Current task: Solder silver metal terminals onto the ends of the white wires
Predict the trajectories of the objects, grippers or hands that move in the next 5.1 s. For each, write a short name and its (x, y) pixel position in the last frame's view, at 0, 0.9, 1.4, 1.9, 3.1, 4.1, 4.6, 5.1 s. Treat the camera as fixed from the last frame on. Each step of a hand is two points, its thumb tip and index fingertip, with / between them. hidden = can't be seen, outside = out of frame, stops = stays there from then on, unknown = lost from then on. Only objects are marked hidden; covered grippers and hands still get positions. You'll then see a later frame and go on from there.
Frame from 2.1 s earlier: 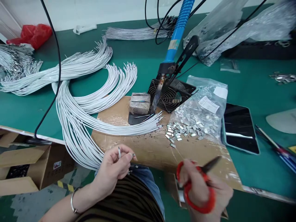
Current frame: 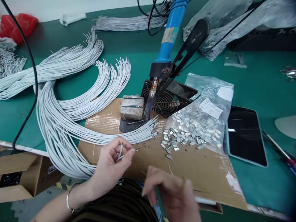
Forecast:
white wire: (120, 153) (123, 158) (128, 153) (127, 153) (123, 155) (124, 152) (123, 143) (124, 134)
thin solder wire: (172, 172) (166, 171) (157, 176) (206, 188) (171, 165) (174, 171) (165, 163) (164, 155)
silver metal terminal: hidden hidden hidden (168, 154) (143, 152) (144, 152) (142, 141) (142, 129)
left hand: (136, 150)/(131, 154) (135, 154)/(131, 159) (140, 148)/(134, 157) (143, 149)/(135, 155) (138, 151)/(136, 155) (140, 150)/(137, 155) (138, 140)/(134, 146) (139, 130)/(136, 134)
right hand: (178, 181)/(146, 195) (140, 155)/(136, 158) (138, 158)/(135, 158) (173, 155)/(172, 155) (146, 149)/(144, 153) (156, 147)/(146, 147) (158, 148)/(156, 159) (151, 140)/(152, 148)

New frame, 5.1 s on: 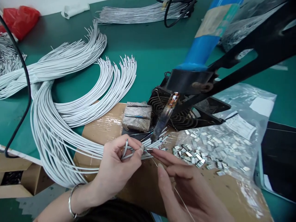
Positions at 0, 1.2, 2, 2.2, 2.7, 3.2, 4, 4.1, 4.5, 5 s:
white wire: (126, 154) (129, 146) stops
thin solder wire: (178, 194) (191, 185) (190, 184) (191, 186) (190, 185) (189, 184) stops
silver metal terminal: (148, 150) (154, 142) stops
left hand: (144, 150)/(140, 156) (150, 141)/(146, 147) (149, 141)/(145, 148) (148, 141)/(146, 148) (149, 142)/(145, 147) (150, 142)/(145, 148) (149, 142)/(145, 147) stops
right hand: (159, 166)/(161, 178) (166, 154)/(171, 169) (164, 153)/(168, 167) (164, 155)/(168, 169) (161, 155)/(167, 166) (160, 156)/(166, 166) stops

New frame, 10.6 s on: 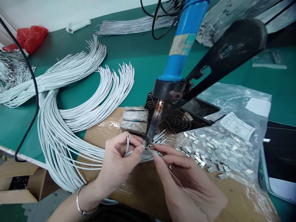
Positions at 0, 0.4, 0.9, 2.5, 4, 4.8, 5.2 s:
white wire: (127, 151) (127, 151) (127, 152) (128, 193) (129, 187) (130, 192) (129, 190)
thin solder wire: (179, 183) (179, 184) (180, 184) outside outside outside outside
silver metal terminal: (151, 147) (150, 147) (150, 147) (157, 196) (150, 200) (135, 213) (134, 212)
left hand: (147, 146)/(142, 151) (146, 145)/(141, 151) (147, 145)/(141, 151) (146, 192)/(144, 200) (145, 194)/(136, 196) (141, 196)/(138, 191) (138, 191)/(134, 191)
right hand: (155, 153)/(158, 161) (154, 154)/(158, 163) (154, 153)/(157, 161) (183, 215)/(177, 213) (270, 220)/(207, 214) (174, 188)/(175, 184) (149, 191)/(145, 193)

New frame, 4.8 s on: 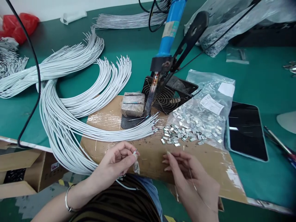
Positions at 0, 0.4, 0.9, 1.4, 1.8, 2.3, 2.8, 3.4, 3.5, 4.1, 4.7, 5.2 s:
white wire: (132, 155) (131, 153) (131, 154) (132, 155) (131, 157) (129, 159) (128, 160) (128, 153) (127, 152) (128, 151) (127, 152) (126, 147)
thin solder wire: (193, 181) (171, 171) (166, 173) (167, 174) (168, 173) (172, 180) (168, 180) (192, 158) (184, 160) (170, 170) (166, 179) (181, 169)
silver metal terminal: (136, 168) (136, 167) (135, 166) (135, 167) (133, 168) (130, 171) hidden hidden hidden hidden hidden hidden
silver metal terminal: hidden hidden hidden hidden hidden hidden hidden (163, 150) (156, 151) (143, 151) (142, 148) (152, 148)
left hand: (141, 153)/(138, 156) (139, 150)/(135, 156) (143, 150)/(133, 159) (145, 153)/(133, 159) (144, 158)/(132, 158) (144, 160)/(132, 161) (146, 170)/(136, 172) (142, 153)/(135, 159) (142, 152)/(135, 158) (138, 150)/(133, 156) (143, 144)/(136, 151) (140, 142)/(136, 149)
right hand: (166, 154)/(167, 152) (147, 155)/(143, 157) (141, 154)/(135, 149) (143, 156)/(138, 150) (143, 159)/(138, 155) (145, 164)/(138, 159) (148, 169)/(140, 175) (159, 148)/(157, 149) (155, 149)/(152, 150) (143, 153)/(140, 156) (143, 156)/(140, 154) (154, 148)/(150, 146)

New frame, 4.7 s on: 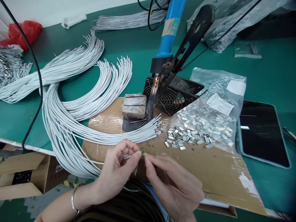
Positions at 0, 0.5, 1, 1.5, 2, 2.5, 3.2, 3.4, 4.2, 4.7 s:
white wire: (128, 157) (127, 153) (127, 151) (127, 151) (129, 151) (130, 150) (131, 149) (132, 149) (129, 138) (131, 139)
thin solder wire: (170, 188) (187, 177) (177, 178) (188, 175) (179, 169) (178, 167) (178, 166) (178, 167) (173, 157) (176, 156)
silver metal terminal: (144, 154) (155, 153) (146, 152) (159, 152) (148, 148) (147, 147) (148, 147) (148, 147) (147, 134) (145, 137)
left hand: (145, 149)/(138, 156) (142, 147)/(137, 154) (140, 147)/(138, 153) (140, 145)/(137, 153) (140, 146)/(139, 153) (142, 145)/(141, 152) (144, 147)/(143, 151) (146, 147)/(144, 151) (142, 135)/(139, 138) (144, 134)/(140, 142)
right hand: (146, 162)/(141, 160) (157, 153)/(153, 151) (149, 155)/(144, 153) (162, 153)/(159, 149) (151, 147)/(149, 149) (149, 145)/(146, 147) (151, 147)/(148, 149) (153, 146)/(149, 146) (163, 145)/(164, 152) (150, 138)/(146, 136)

